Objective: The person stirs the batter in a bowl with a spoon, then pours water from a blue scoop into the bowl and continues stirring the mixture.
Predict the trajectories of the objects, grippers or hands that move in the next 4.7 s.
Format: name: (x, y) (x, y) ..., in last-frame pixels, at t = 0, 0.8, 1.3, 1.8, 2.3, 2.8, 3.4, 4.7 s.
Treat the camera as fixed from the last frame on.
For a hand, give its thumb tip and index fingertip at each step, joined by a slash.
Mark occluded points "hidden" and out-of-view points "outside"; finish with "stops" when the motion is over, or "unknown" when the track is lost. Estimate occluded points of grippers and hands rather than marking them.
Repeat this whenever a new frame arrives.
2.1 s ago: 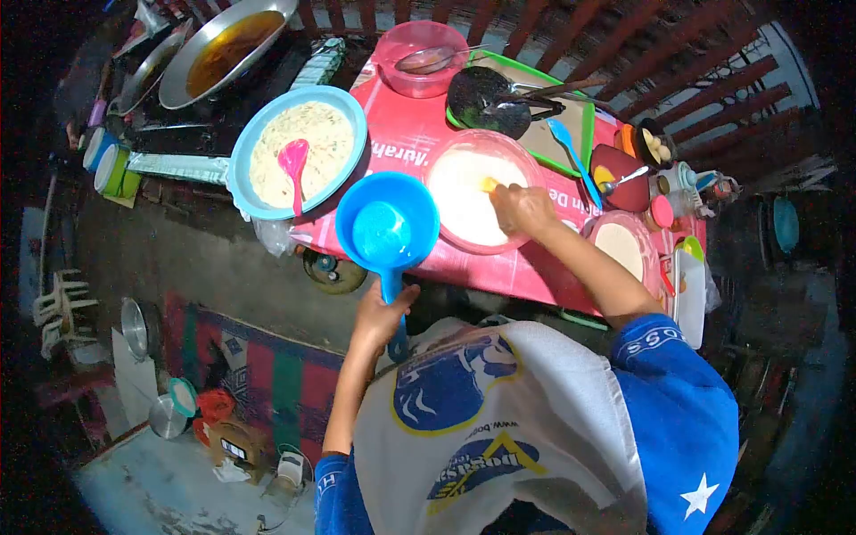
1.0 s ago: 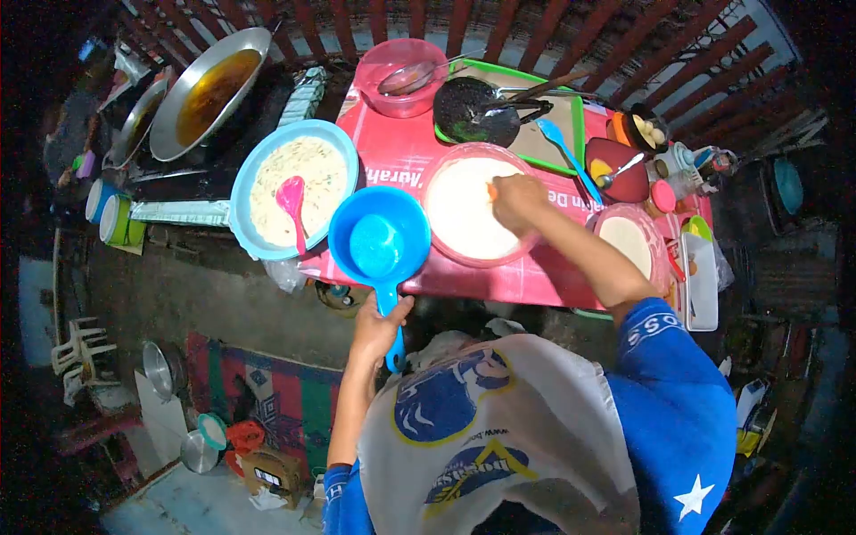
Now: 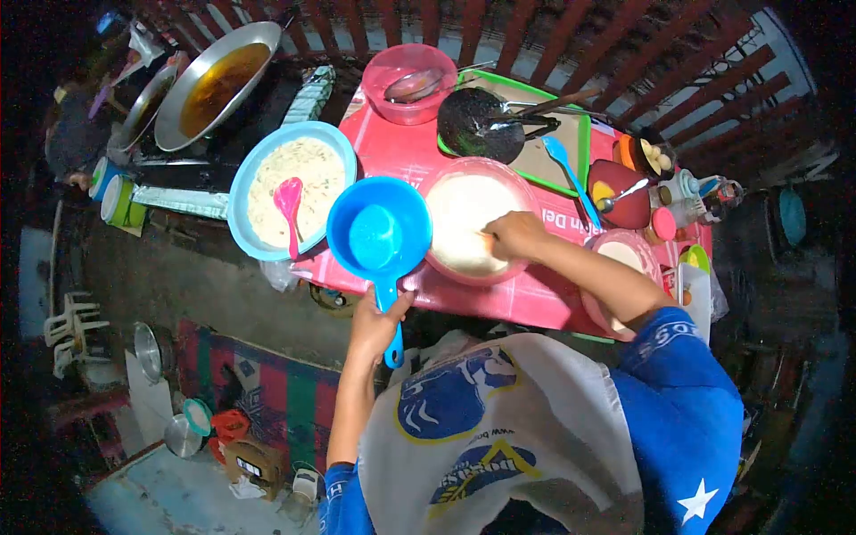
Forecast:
orange mixing spoon: (488, 239) (480, 220) (484, 199) (498, 205) (498, 232) (478, 233) (483, 239) (493, 203)
left hand: (410, 295)/(402, 294) (409, 298)/(399, 298) (408, 299)/(400, 298) (405, 298)/(398, 293) (399, 304)/(397, 291) (400, 302)/(399, 295) (402, 306)/(399, 300) (401, 309)/(395, 309)
right hand: (501, 240)/(495, 237) (490, 228)/(489, 221) (499, 212)/(498, 209) (504, 210)/(500, 208) (500, 230)/(501, 225) (489, 233)/(487, 231) (491, 227)/(490, 228) (502, 210)/(508, 209)

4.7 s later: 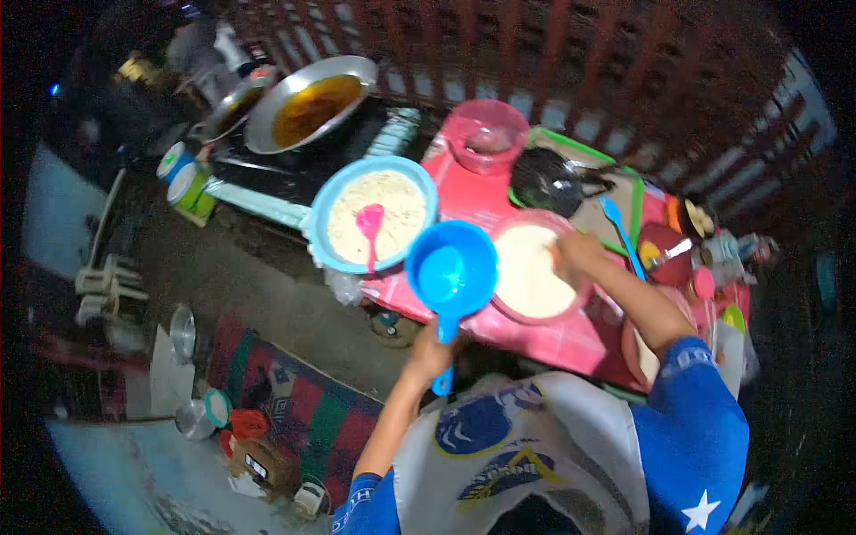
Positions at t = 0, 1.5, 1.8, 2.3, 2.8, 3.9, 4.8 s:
blue plastic water scoop: (451, 281) (445, 281) (447, 284) (447, 285) (444, 283) (432, 294) (425, 298)
orange mixing spoon: (552, 251) (549, 246) (547, 246) (552, 272) (533, 275) (555, 274) (559, 254)
left hand: (463, 330)/(458, 330) (467, 332)/(456, 333) (468, 334)/(458, 335) (466, 337)/(455, 336) (463, 335)/(452, 334) (445, 349)/(436, 344) (431, 351)/(425, 347)
right hand: (560, 259)/(565, 258) (567, 271)/(565, 269) (559, 263)/(557, 257) (559, 277)/(556, 272) (545, 279)/(541, 275) (559, 280)/(561, 277) (575, 264)/(576, 261)

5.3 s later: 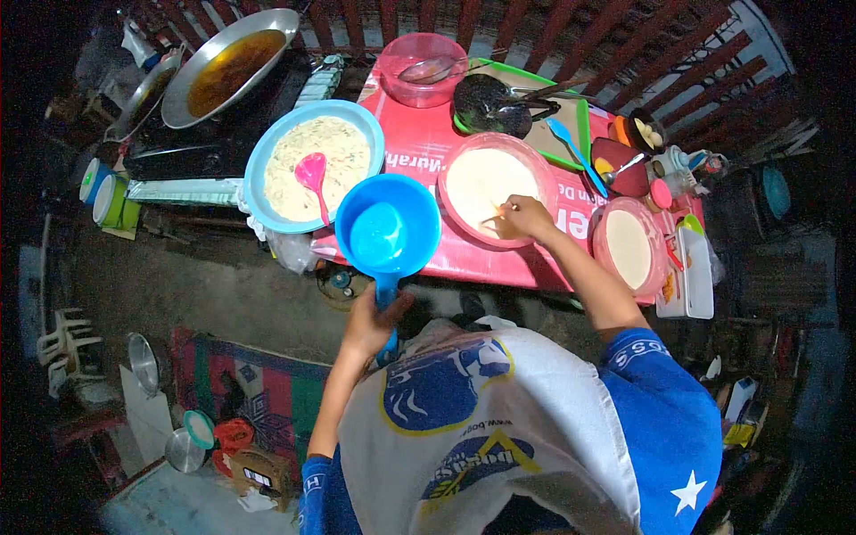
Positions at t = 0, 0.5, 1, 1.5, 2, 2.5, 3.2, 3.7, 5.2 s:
blue plastic water scoop: (388, 239) (386, 242) (387, 245) (381, 253) (389, 251) (396, 251) (386, 250) (395, 248) (421, 276)
orange mixing spoon: (498, 214) (508, 159) (503, 177) (502, 213) (509, 179) (517, 168) (481, 205) (516, 164) (493, 203)
left hand: (406, 299)/(399, 294) (405, 298)/(396, 290) (410, 301)/(397, 304) (408, 308)/(395, 307) (411, 307)/(405, 304) (421, 304)/(407, 303) (410, 305)/(400, 310) (423, 303)/(411, 306) (469, 310)/(457, 318)
right hand: (500, 219)/(504, 213) (524, 164)/(530, 164) (523, 181)/(527, 179) (505, 216)/(510, 216) (547, 189)/(549, 185) (534, 178)/(536, 179) (498, 204)/(501, 206) (529, 175)/(535, 172) (500, 199)/(499, 199)

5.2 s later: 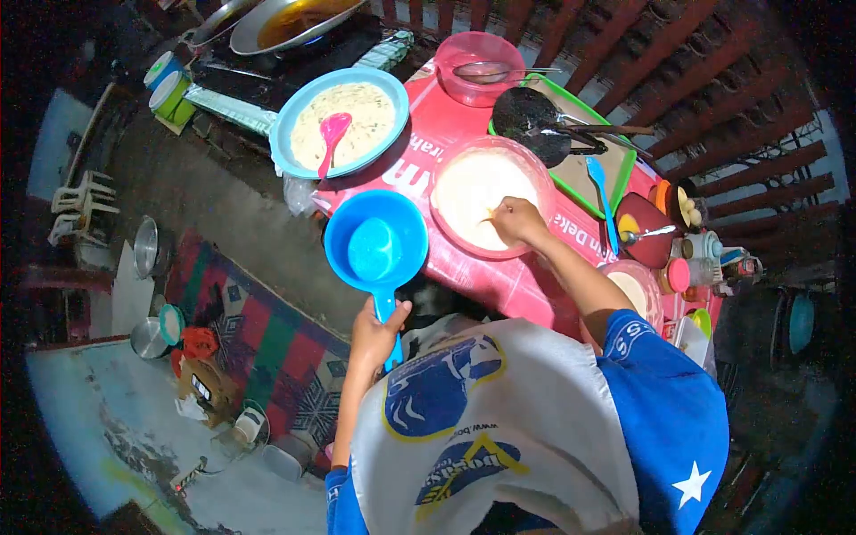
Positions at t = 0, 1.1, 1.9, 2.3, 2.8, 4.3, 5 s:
orange mixing spoon: (491, 215) (531, 211) (515, 165) (491, 210) (503, 181) (484, 199) (487, 210)
left hand: (408, 303)/(397, 306) (414, 307)/(406, 309) (412, 307)/(404, 314) (407, 310)/(401, 313) (419, 301)/(410, 306) (388, 305)/(379, 306) (383, 299)/(374, 302)
right hand: (498, 214)/(499, 214) (544, 220)/(551, 212) (532, 177)/(534, 172) (493, 212)/(498, 215) (535, 201)/(542, 198) (505, 218)/(512, 219) (493, 212)/(503, 214)

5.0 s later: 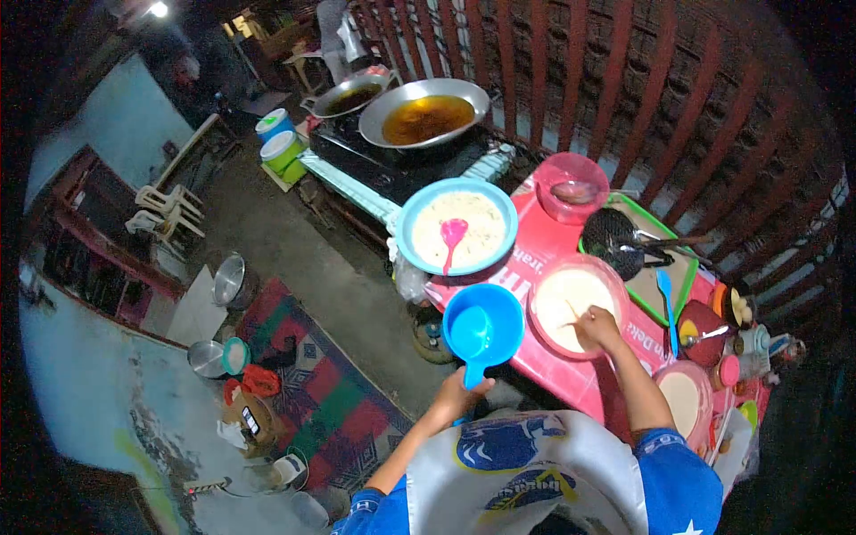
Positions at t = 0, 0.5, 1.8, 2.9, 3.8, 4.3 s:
blue plastic water scoop: (481, 334) (488, 328) (743, 516) hidden hidden hidden
orange mixing spoon: (574, 317) (591, 304) hidden hidden hidden hidden
left hand: (492, 379)/(481, 382) (495, 375)/(484, 378) outside/(713, 530) unknown
right hand: (579, 319)/(586, 321) (612, 321)/(613, 317) outside unknown

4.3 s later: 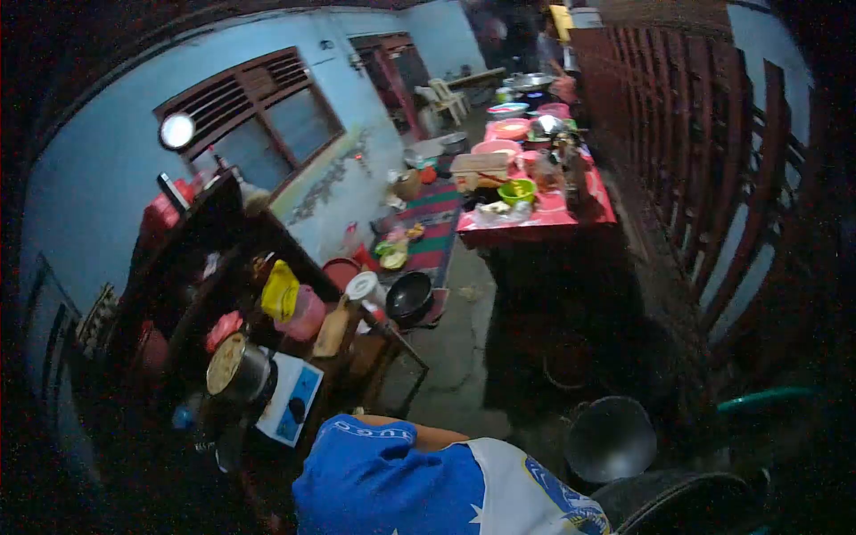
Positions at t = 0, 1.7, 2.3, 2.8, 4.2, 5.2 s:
blue plastic water scoop: hidden (575, 167) (415, 133) (417, 122) (474, 106) (492, 111)
orange mixing spoon: hidden hidden (504, 130) (504, 130) (503, 109) (517, 126)
left hand: (491, 452)/(489, 446) (440, 230)/(442, 241) (412, 144)/(422, 147) (420, 127)/(421, 129) (466, 111)/(466, 113) (485, 117)/(486, 119)
right hand: (673, 492)/(679, 491) (577, 206)/(569, 204) (424, 133)/(429, 136) (450, 121)/(453, 122) (501, 109)/(504, 112) (517, 127)/(519, 128)

